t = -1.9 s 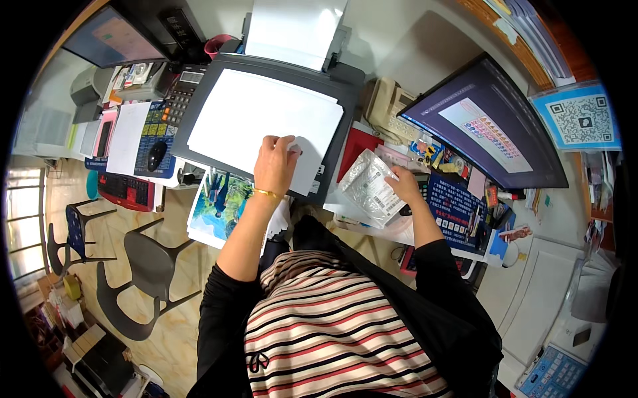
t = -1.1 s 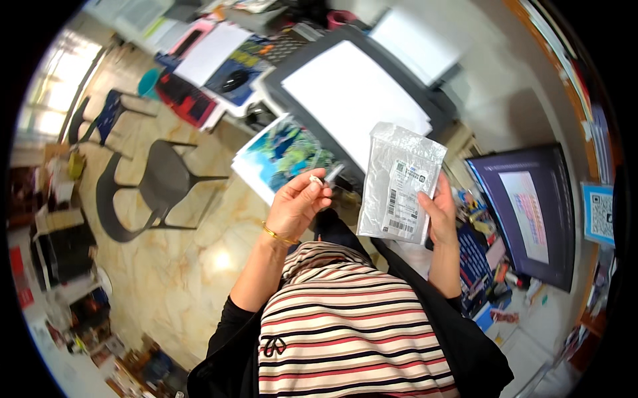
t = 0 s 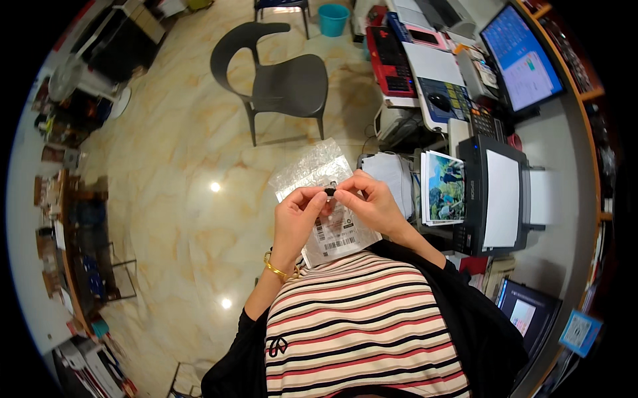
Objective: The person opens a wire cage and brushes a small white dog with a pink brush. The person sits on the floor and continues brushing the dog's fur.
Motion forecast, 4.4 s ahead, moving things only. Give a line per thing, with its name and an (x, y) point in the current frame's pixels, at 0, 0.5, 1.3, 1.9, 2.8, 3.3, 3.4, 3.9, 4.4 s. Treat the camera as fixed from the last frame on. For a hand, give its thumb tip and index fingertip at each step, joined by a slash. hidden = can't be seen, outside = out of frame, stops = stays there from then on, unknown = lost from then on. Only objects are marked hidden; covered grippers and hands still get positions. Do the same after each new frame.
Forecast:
white plastic mailer bag with label: (325, 207) (332, 222) (283, 193) (197, 205) (142, 265) (116, 311) (115, 317) (102, 344) (88, 335)
small pink and black hair tie: (330, 191) (331, 205) (285, 209) (177, 209) (113, 270) (97, 319) (96, 325) (100, 366) (95, 369)
left hand: (322, 197)/(324, 193) (320, 210)/(328, 211) (276, 213)/(281, 202) (173, 215)/(177, 205) (115, 272)/(117, 270) (99, 321)/(100, 318) (98, 327)/(98, 324) (101, 368)/(100, 367) (96, 373)/(95, 370)
right hand: (339, 196)/(338, 194) (340, 205)/(336, 207) (298, 220)/(292, 209) (182, 210)/(176, 201) (112, 267)/(112, 266) (94, 317)/(95, 317) (94, 324)/(95, 322) (86, 344)/(86, 345) (83, 340)/(81, 340)

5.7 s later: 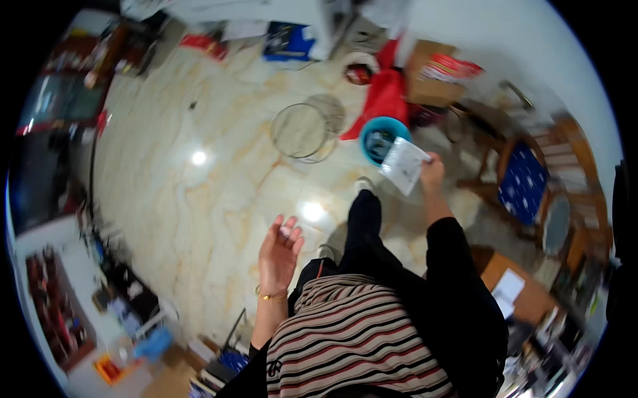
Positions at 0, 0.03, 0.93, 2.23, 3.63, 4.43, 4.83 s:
white plastic mailer bag with label: (403, 165) (407, 163) (376, 133) (376, 133) hidden hidden hidden
small pink and black hair tie: (285, 232) (288, 222) (138, 210) hidden hidden hidden hidden
left hand: (271, 230)/(280, 217) (271, 220)/(283, 207) (130, 213)/(133, 199) (201, 169)/(198, 175) (80, 140)/(83, 134) (63, 160)/(63, 157) (63, 149)/(63, 146)
right hand: (426, 161)/(430, 157) (426, 157)/(431, 152) (277, 149)/(280, 147) (317, 159)/(325, 156) (271, 117)/(272, 119) (138, 88)/(141, 87) (113, 102)/(115, 101)

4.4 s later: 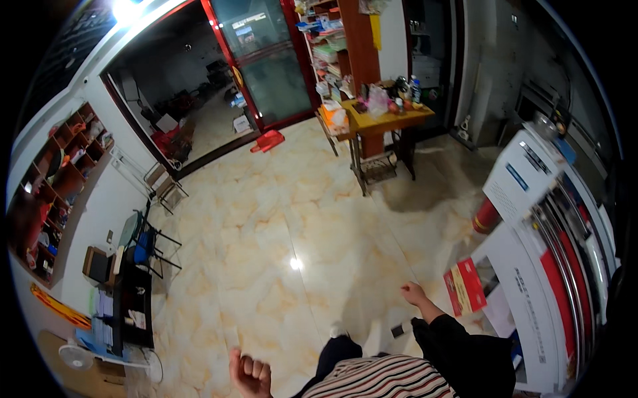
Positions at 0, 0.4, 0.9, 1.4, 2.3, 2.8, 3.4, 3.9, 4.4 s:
pink pet brush: hidden hidden hidden hidden (362, 84) (356, 76) (259, 94) (236, 99) (208, 99)
left hand: (234, 358)/(243, 360) (217, 205)/(221, 202) (235, 140)/(234, 142) (251, 102)/(251, 102) (279, 81)/(277, 82) (281, 84)/(281, 84) (232, 106)/(233, 105) (204, 81)/(204, 84) (195, 116)/(195, 116)
right hand: (404, 292)/(405, 291) (349, 239)/(350, 238) (303, 135)/(304, 136) (318, 100)/(320, 102) (361, 83)/(363, 84) (356, 76)/(357, 76) (260, 97)/(259, 97) (235, 101)/(234, 102) (208, 99)/(207, 101)

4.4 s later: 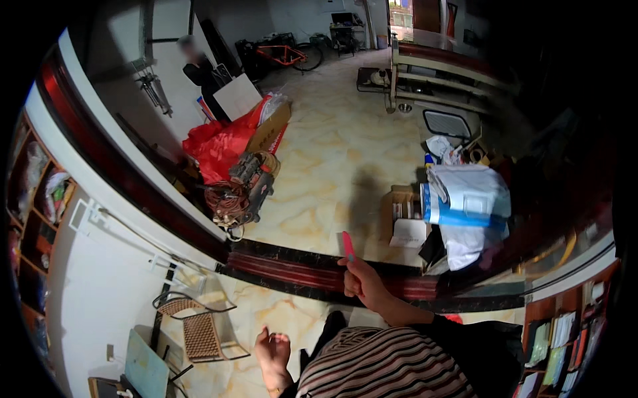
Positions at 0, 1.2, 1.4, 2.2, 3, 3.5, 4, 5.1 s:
small pink and black hair tie: hidden (287, 70) (294, 57) hidden (343, 35) (345, 30) (348, 26) hidden
pink pet brush: (350, 254) (342, 72) (352, 70) (328, 41) (332, 39) (333, 34) (337, 29) (335, 22)
left hand: (265, 327)/(265, 328) (286, 70)/(285, 69) (293, 57)/(292, 56) (302, 44)/(301, 44) (342, 36)/(342, 35) (344, 31)/(344, 29) (346, 27)/(347, 25) (318, 25)/(317, 26)
right hand: (354, 263)/(344, 264) (338, 76)/(338, 76) (349, 70)/(350, 70) (327, 42)/(326, 42) (331, 38)/(331, 39) (332, 33)/(333, 34) (336, 29)/(337, 29) (334, 23)/(334, 23)

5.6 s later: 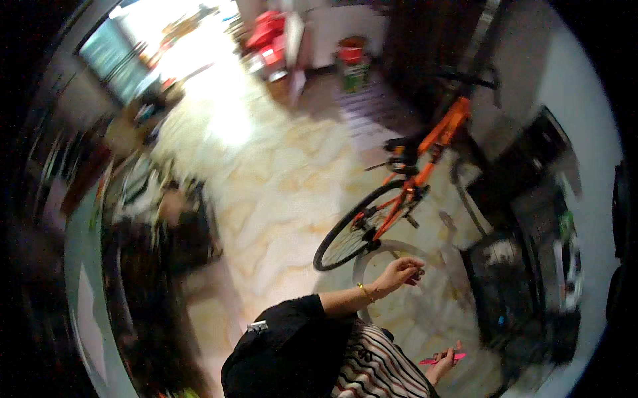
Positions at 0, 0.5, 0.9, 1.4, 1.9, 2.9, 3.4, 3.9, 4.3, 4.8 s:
pink pet brush: (444, 358) (493, 334) (505, 321) (504, 282) (497, 261) (484, 320) (474, 364) (480, 302) (454, 267) (461, 285)
black wire cage door: (526, 303) (526, 303) (526, 303) (526, 303) (527, 275) (510, 303) (501, 313) stops
left hand: (411, 267)/(416, 264) (421, 341)/(422, 337) outside (440, 390)/(436, 393) (449, 298)/(450, 297) (454, 298)/(457, 296) (447, 290)/(448, 289) (426, 280)/(427, 279) (415, 315)/(415, 315) (377, 295)/(388, 283)
right hand: (453, 345)/(457, 338) (501, 315)/(494, 321) (508, 307)/(508, 302) (505, 271)/(508, 265) (502, 251)/(501, 249) (483, 317)/(483, 313) (476, 352)/(472, 350) (478, 299)/(479, 296) (449, 272)/(449, 268) (461, 286)/(459, 286)

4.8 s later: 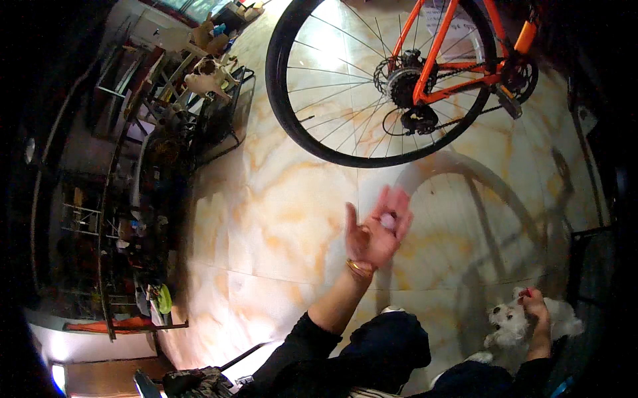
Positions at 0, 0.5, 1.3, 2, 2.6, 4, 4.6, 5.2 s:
pink pet brush: (525, 295) (514, 263) (532, 262) (557, 284) (531, 278) (508, 272) (482, 275) (476, 274)
left hand: (351, 203)/(390, 187) (395, 321)/(404, 322) (493, 334)/(492, 332) (472, 288)/(473, 293) (515, 308)/(517, 296) (508, 301)/(505, 301) (502, 300)/(500, 301) (501, 299)/(500, 290)
right hand: (525, 298)/(522, 295) (513, 271)/(511, 272) (529, 270)/(526, 259) (552, 292)/(553, 288) (531, 285)/(533, 277) (510, 275)/(506, 272) (490, 270)/(484, 271) (485, 270)/(479, 268)

